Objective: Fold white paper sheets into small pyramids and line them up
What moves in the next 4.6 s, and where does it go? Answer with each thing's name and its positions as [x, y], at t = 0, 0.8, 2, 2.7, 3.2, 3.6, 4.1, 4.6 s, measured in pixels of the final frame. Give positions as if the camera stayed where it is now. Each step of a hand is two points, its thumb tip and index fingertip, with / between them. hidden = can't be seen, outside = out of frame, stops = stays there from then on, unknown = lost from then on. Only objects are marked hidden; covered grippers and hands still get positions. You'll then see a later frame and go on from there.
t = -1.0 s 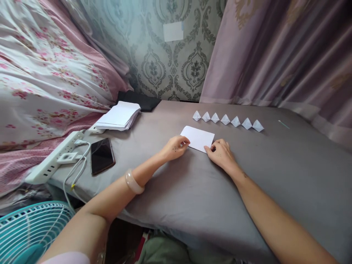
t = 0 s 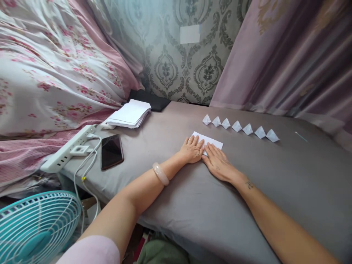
left hand: [205, 149]/[202, 140] [200, 148]/[201, 141] [202, 137]/[201, 137] [203, 137]/[201, 138] [195, 142]/[200, 142] [198, 146]/[196, 148] [198, 144]/[194, 146] [196, 143]/[194, 147]
right hand: [202, 156]/[205, 146] [205, 156]/[203, 147] [223, 139]/[222, 136] [219, 142]/[219, 142] [221, 149]/[213, 147] [214, 150]/[212, 151] [215, 148]/[217, 154] [214, 147]/[218, 155]

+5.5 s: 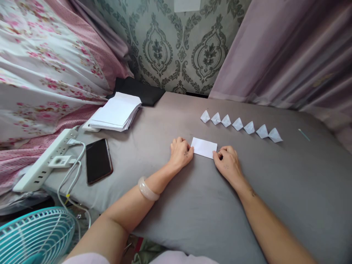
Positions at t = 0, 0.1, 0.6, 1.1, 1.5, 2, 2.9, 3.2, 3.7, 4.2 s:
white paper sheet: [204, 147] [204, 148] [206, 148] [205, 147] [203, 147] [203, 147] [203, 140] [207, 142] [210, 145] [198, 142]
left hand: [192, 148]/[189, 151] [192, 148]/[189, 150] [195, 152]/[201, 149] [191, 150]/[192, 140] [191, 151]/[191, 146] [191, 151]/[191, 148] [194, 137]/[192, 136] [197, 141]/[194, 141] [196, 148]/[201, 145] [192, 153]/[195, 151]
right hand: [214, 153]/[218, 160] [215, 153]/[219, 160] [214, 153]/[211, 145] [191, 167]/[195, 151] [207, 157]/[206, 151] [208, 153]/[210, 139] [225, 144]/[215, 142] [217, 147]/[214, 145] [220, 148]/[219, 139] [204, 160]/[199, 155]

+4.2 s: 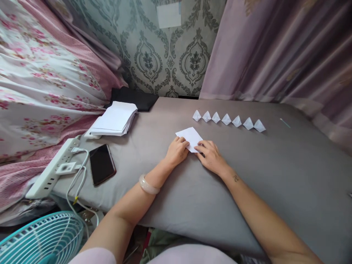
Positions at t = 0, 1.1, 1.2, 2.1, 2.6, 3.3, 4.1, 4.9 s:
white paper sheet: [191, 138] [190, 138] [191, 138] [191, 137] [191, 137] [192, 139] [192, 147] [195, 145]
left hand: [187, 149]/[190, 147] [184, 145]/[183, 147] [184, 145]/[183, 147] [183, 146]/[193, 144] [184, 147]/[194, 145] [184, 145]/[179, 130] [184, 154]/[185, 143] [186, 157]/[191, 156]
right hand: [198, 153]/[193, 150] [199, 146]/[201, 150] [198, 146]/[201, 150] [198, 146]/[202, 150] [191, 153]/[190, 147] [188, 157]/[195, 154] [202, 146]/[198, 144] [205, 161]/[196, 156]

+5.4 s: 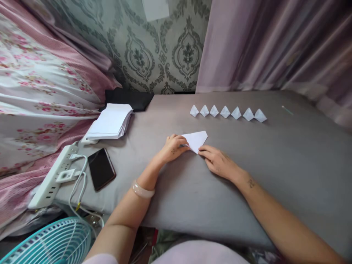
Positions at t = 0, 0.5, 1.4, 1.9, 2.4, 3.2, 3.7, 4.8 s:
left hand: [189, 149]/[189, 149] [190, 145]/[188, 144] [188, 144]/[189, 140] [189, 144]/[186, 139] [176, 137]/[170, 134] [185, 142]/[188, 143] [191, 149]/[195, 146] [193, 150]/[192, 148]
right hand: [207, 158]/[196, 156] [207, 158]/[196, 157] [208, 159]/[193, 153] [205, 155]/[193, 156] [205, 155]/[193, 155] [196, 160]/[186, 153] [197, 158]/[188, 158] [196, 138]/[195, 137]

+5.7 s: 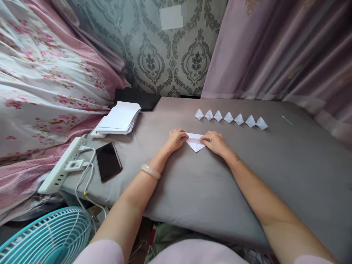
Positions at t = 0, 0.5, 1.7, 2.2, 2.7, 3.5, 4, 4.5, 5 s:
white paper sheet: [195, 142] [196, 141] [196, 141] [197, 142] [197, 141] [202, 141] [204, 138] [200, 140] [200, 140]
left hand: [187, 138]/[189, 138] [187, 138]/[189, 140] [194, 146]/[190, 144] [186, 136]/[183, 133] [184, 134]/[183, 135] [192, 138]/[191, 138] [193, 137]/[191, 138] [190, 144]/[190, 146] [187, 143]/[184, 144]
right hand: [202, 141]/[199, 140] [209, 142]/[202, 142] [201, 149]/[202, 142] [209, 142]/[210, 142] [208, 142]/[210, 132] [215, 137]/[215, 132] [216, 140]/[215, 141] [213, 146]/[209, 147] [213, 143]/[213, 147]

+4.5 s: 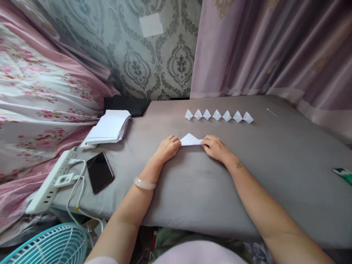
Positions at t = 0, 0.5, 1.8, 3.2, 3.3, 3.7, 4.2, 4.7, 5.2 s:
white paper sheet: [190, 140] [190, 140] [189, 141] [192, 139] [191, 138] [188, 139] [187, 140] [193, 140] [196, 133]
left hand: [180, 145]/[181, 147] [178, 144]/[176, 145] [176, 143]/[174, 145] [184, 149]/[190, 145] [182, 149]/[190, 144] [172, 153]/[180, 146] [171, 153]/[178, 148] [190, 146]/[189, 143] [192, 138]/[192, 140]
right hand: [203, 144]/[200, 146] [202, 142]/[204, 145] [202, 141]/[203, 145] [184, 154]/[188, 141] [185, 154]/[188, 141] [184, 155]/[187, 143] [193, 151]/[198, 141] [200, 147]/[200, 141] [212, 135]/[209, 132]

